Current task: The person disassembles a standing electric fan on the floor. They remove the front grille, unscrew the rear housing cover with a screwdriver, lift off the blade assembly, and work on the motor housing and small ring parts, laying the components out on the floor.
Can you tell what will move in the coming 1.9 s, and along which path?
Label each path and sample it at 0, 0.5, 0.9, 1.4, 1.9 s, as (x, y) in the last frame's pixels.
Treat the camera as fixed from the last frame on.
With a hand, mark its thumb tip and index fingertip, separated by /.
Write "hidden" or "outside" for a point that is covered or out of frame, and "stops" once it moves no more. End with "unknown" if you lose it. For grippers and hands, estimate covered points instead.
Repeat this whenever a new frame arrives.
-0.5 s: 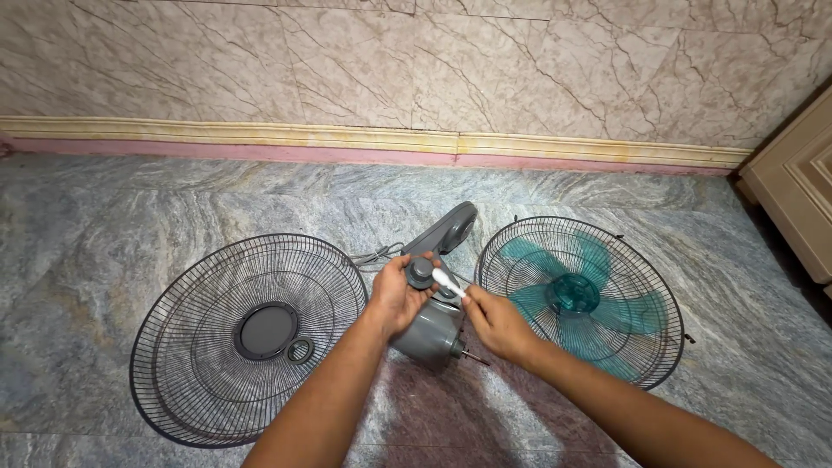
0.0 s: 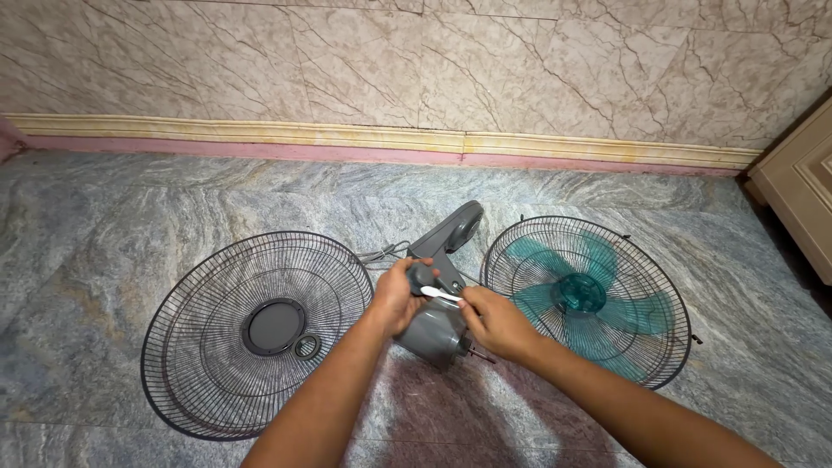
white and red toothbrush: (449, 298) (415, 286) (361, 290) (342, 330) (342, 332)
gray blade cap knob: (419, 277) (413, 301) (359, 308) (353, 343) (347, 353)
left hand: (407, 259)/(429, 261) (405, 286)/(418, 288) (331, 306)/(340, 306) (315, 384)/(323, 351) (323, 354)/(317, 351)
right hand: (460, 304)/(466, 308) (407, 310)/(415, 290) (360, 317)/(362, 297) (357, 347)/(355, 329) (346, 352)/(353, 338)

